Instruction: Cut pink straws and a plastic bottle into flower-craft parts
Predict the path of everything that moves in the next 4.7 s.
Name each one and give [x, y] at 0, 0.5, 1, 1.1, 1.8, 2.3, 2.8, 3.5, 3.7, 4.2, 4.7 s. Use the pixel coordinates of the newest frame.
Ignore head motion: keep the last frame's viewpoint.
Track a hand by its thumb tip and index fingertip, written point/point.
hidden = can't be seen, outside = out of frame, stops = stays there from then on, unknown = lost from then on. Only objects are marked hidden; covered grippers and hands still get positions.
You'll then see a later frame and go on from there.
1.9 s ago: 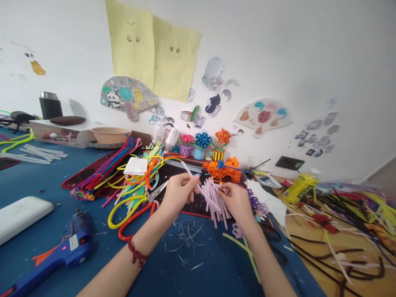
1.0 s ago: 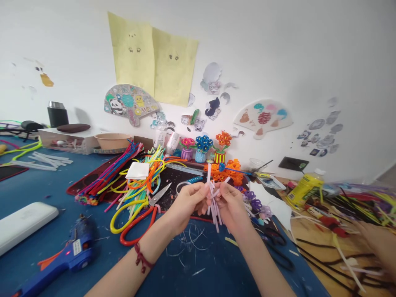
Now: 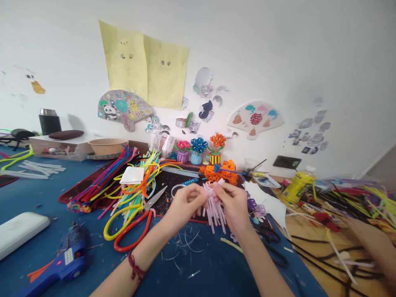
pink pipe cleaner piece: [208, 191] [205, 190] [204, 190] [204, 189] [199, 187] [199, 188] [198, 189] [198, 192] stops
pink pipe cleaner piece: [215, 187] [213, 186] [212, 188] [212, 187] [207, 188] [205, 190] [204, 190] hidden hidden hidden hidden
left hand: [211, 194]/[207, 203] [200, 201]/[204, 198] [199, 198]/[203, 192] [199, 196]/[203, 189] [194, 187]/[198, 185] [190, 189]/[195, 187] [191, 188]/[193, 189] [195, 191]/[195, 195] [198, 194]/[197, 200] [194, 196]/[196, 201] [204, 192]/[201, 197]
right hand: [214, 184]/[210, 188] [210, 185]/[207, 191] [212, 184]/[209, 188] [212, 184]/[211, 188] [212, 189]/[210, 188] [210, 191]/[209, 192] [208, 191]/[208, 195] [204, 195]/[203, 200] [202, 196]/[200, 203] stops

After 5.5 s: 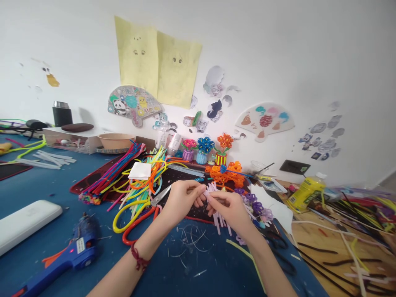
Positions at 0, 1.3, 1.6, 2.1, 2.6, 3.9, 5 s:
left hand: [207, 188]/[207, 197] [211, 200]/[208, 204] [209, 202]/[207, 207] [214, 204]/[212, 209] [207, 199]/[209, 192] [207, 198]/[208, 199] [205, 200]/[202, 207]
right hand: [208, 197]/[204, 203] [215, 192]/[217, 198] [215, 193]/[218, 204] [217, 190]/[216, 197] [220, 190]/[220, 192] [211, 206]/[215, 211] [215, 207]/[217, 209]

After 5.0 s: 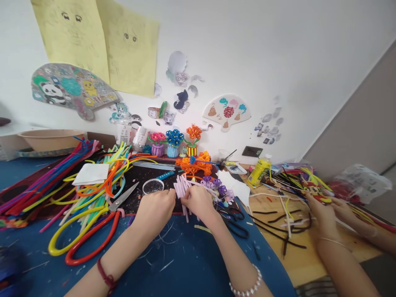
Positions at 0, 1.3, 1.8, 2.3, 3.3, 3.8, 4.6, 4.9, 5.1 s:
pink pipe cleaner piece: hidden hidden hidden hidden hidden hidden [159, 177] [163, 179] [176, 185]
left hand: [172, 196]/[169, 203] [171, 199]/[168, 205] [171, 199]/[168, 205] [168, 198]/[166, 205] [168, 200]/[167, 204] [168, 198]/[168, 203] [168, 178]/[174, 187] [171, 183]/[175, 192] [180, 190]/[179, 208]

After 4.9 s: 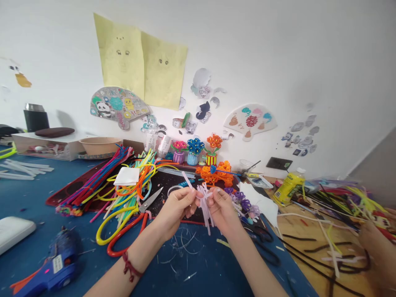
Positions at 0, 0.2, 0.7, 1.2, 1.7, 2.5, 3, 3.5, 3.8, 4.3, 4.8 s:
pink pipe cleaner piece: [191, 186] [202, 193] [206, 199] [207, 202] [207, 198] [200, 195] [200, 194] [201, 199] stops
left hand: [199, 190]/[201, 200] [207, 198]/[204, 216] [210, 206]/[205, 222] [209, 212]/[203, 226] [211, 203]/[207, 212] [197, 207]/[198, 211] [193, 212]/[198, 214] [186, 213]/[194, 216] [188, 213]/[195, 216] [189, 213]/[195, 217] [193, 210]/[194, 216]
right hand: [214, 190]/[211, 193] [212, 193]/[210, 196] [211, 195]/[212, 202] [210, 197]/[205, 201] [210, 191]/[212, 198] [204, 192]/[207, 202] stops

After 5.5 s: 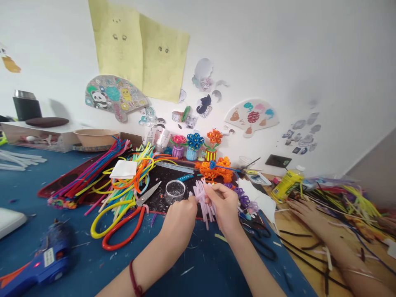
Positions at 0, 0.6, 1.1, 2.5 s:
left hand: [186, 206]/[190, 211] [204, 199]/[206, 205] [200, 196]/[201, 199] [199, 199]/[200, 204]
right hand: [205, 186]/[207, 197] [211, 183]/[211, 190] stops

